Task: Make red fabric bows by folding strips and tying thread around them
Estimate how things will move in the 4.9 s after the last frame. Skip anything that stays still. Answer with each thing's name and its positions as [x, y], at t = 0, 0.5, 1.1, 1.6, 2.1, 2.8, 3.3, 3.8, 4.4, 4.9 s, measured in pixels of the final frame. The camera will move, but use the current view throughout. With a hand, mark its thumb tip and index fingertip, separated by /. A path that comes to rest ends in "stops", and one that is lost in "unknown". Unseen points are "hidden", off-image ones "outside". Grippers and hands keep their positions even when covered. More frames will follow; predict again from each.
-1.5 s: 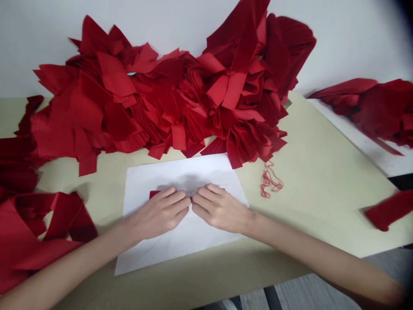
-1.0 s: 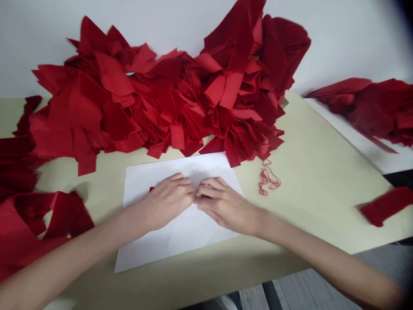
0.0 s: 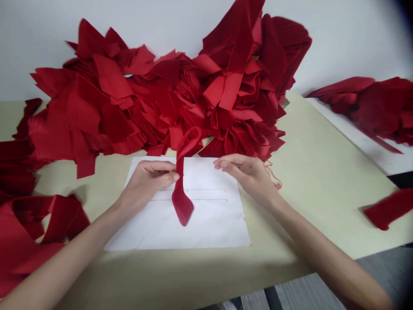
folded red fabric strip: [180, 177] [188, 181] [185, 180] [184, 182] [182, 181] [186, 188] [175, 171] [171, 169] [179, 177] [186, 189]
red thread: [275, 179] [275, 179] [275, 179] [275, 179] [275, 179] [275, 179] [275, 179] [275, 179] [265, 179] [260, 176]
left hand: [180, 177]/[185, 177] [188, 181]/[189, 186] [185, 183]/[185, 184] [185, 177]/[187, 182] [183, 180]/[183, 188] [187, 188]/[189, 194] [173, 168]/[175, 169] [171, 165]/[173, 170] [177, 173]/[180, 177] [185, 184]/[189, 188]
right hand: [222, 162]/[217, 167] [193, 183]/[191, 184] [192, 181]/[185, 186] [199, 188]/[194, 190] [199, 195]/[195, 189] [202, 153]/[195, 162] [190, 184]/[187, 184] [196, 187]/[199, 193] [270, 195]/[264, 191] [262, 190]/[261, 191]

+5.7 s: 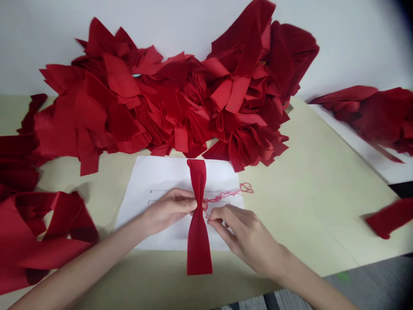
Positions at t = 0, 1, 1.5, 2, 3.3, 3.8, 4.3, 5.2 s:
folded red fabric strip: [199, 207] [194, 211] [149, 167] [177, 192] [181, 191] [180, 191] [182, 193] [183, 192]
red thread: [226, 195] [236, 196] [250, 200] [273, 206] [278, 199] [283, 196] [292, 190] [278, 198]
left hand: [201, 204]/[204, 208] [194, 208]/[200, 213] [149, 160]/[149, 161] [177, 188]/[182, 190] [181, 184]/[186, 192] [180, 184]/[185, 191] [182, 189]/[188, 194] [184, 186]/[189, 194]
right hand: [216, 222]/[212, 225] [259, 173]/[259, 179] unknown

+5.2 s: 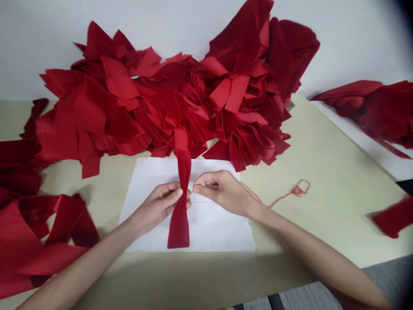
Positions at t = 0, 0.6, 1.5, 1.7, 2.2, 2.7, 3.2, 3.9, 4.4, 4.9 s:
folded red fabric strip: [184, 194] [185, 191] [186, 191] [188, 192] [192, 197] [194, 200] [192, 200] [198, 240] [191, 208] [175, 204]
red thread: [279, 199] [278, 198] [278, 198] [279, 197] [283, 196] [284, 196] [290, 194] [291, 193] [266, 190] [201, 175]
left hand: [185, 187]/[190, 196] [186, 185]/[185, 193] [187, 185]/[186, 192] [189, 187]/[187, 193] [193, 193]/[191, 200] [195, 199]/[195, 200] [193, 196]/[194, 197] [198, 244]/[204, 217] [191, 209]/[180, 200] [181, 200]/[172, 196]
right hand: [196, 188]/[195, 195] [188, 189]/[187, 196] [188, 193]/[191, 198] [191, 193]/[194, 198] [197, 197]/[199, 202] [198, 199]/[202, 202] [198, 197]/[198, 202] [202, 211]/[201, 215] [205, 218]/[209, 229] [201, 191]/[197, 195]

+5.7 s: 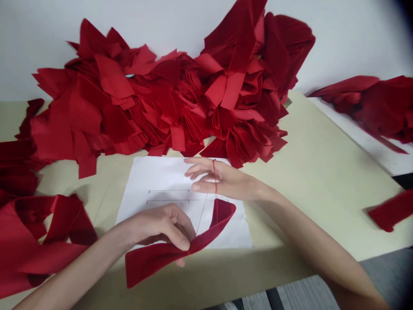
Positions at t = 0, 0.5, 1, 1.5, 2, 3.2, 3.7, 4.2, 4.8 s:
folded red fabric strip: [187, 248] [165, 238] [165, 221] [177, 238] [176, 213] [179, 190] [177, 190] [191, 252] [181, 194]
red thread: [216, 185] [265, 218] [244, 200] [245, 212] [182, 201] [250, 202] [245, 199] [224, 214] [225, 193]
left hand: [187, 251]/[190, 250] [166, 242]/[168, 237] [164, 222]/[167, 224] [165, 233]/[169, 240] [165, 214]/[166, 223] [181, 187]/[179, 185] [178, 187]/[177, 188] [190, 249]/[192, 251] [183, 192]/[184, 189]
right hand: [193, 185]/[184, 164] [253, 193]/[262, 204] [290, 147]/[280, 150] [190, 236]/[188, 229] [195, 190]/[195, 198] [198, 234]/[188, 253] [208, 206]/[206, 217] [193, 205]/[192, 216] [211, 227]/[201, 238]

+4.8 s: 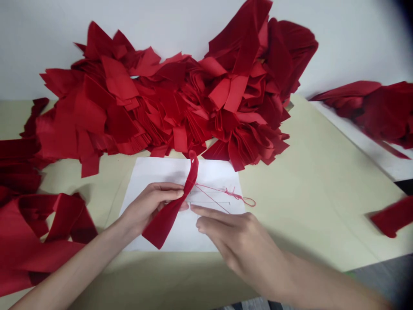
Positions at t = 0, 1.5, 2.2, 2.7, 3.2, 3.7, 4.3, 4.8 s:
folded red fabric strip: [183, 195] [165, 177] [184, 215] [191, 204] [193, 246] [186, 194] [190, 199] [187, 203]
red thread: [227, 195] [260, 191] [287, 189] [285, 191] [295, 195] [290, 193] [281, 193] [286, 193]
left hand: [186, 193]/[186, 190] [167, 172]/[165, 171] [187, 216]/[191, 215] [184, 207]/[191, 215] [191, 245]/[193, 247] [188, 193]/[187, 195] [191, 196]/[191, 195] [189, 199]/[197, 201]
right hand: [214, 228]/[203, 240] [331, 176]/[322, 152] [197, 203]/[198, 207] [204, 218]/[204, 232] [198, 217]/[198, 226] [211, 210]/[202, 220] [215, 222]/[200, 218] [208, 201]/[204, 211]

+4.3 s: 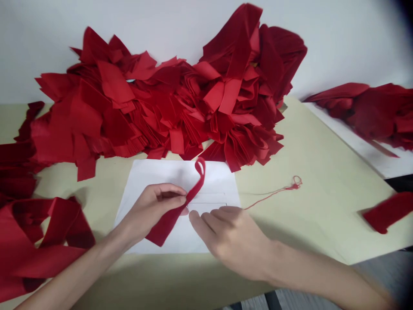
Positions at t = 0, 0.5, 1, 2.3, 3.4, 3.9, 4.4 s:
folded red fabric strip: [187, 201] [183, 204] [179, 199] [176, 247] [182, 200] [184, 204] [186, 203]
red thread: [274, 193] [279, 192] [274, 198] [254, 207] [253, 204] [269, 200] [270, 200]
left hand: [187, 197]/[188, 197] [185, 201]/[193, 202] [181, 195]/[185, 199] [191, 239]/[184, 260] [183, 193]/[186, 198] [186, 195]/[189, 200] [187, 197]/[191, 197]
right hand: [211, 222]/[196, 219] [204, 202]/[200, 212] [222, 198]/[199, 190] [240, 168]/[250, 183] [252, 174]/[235, 163] [190, 203]/[191, 201] [192, 196]/[192, 200]

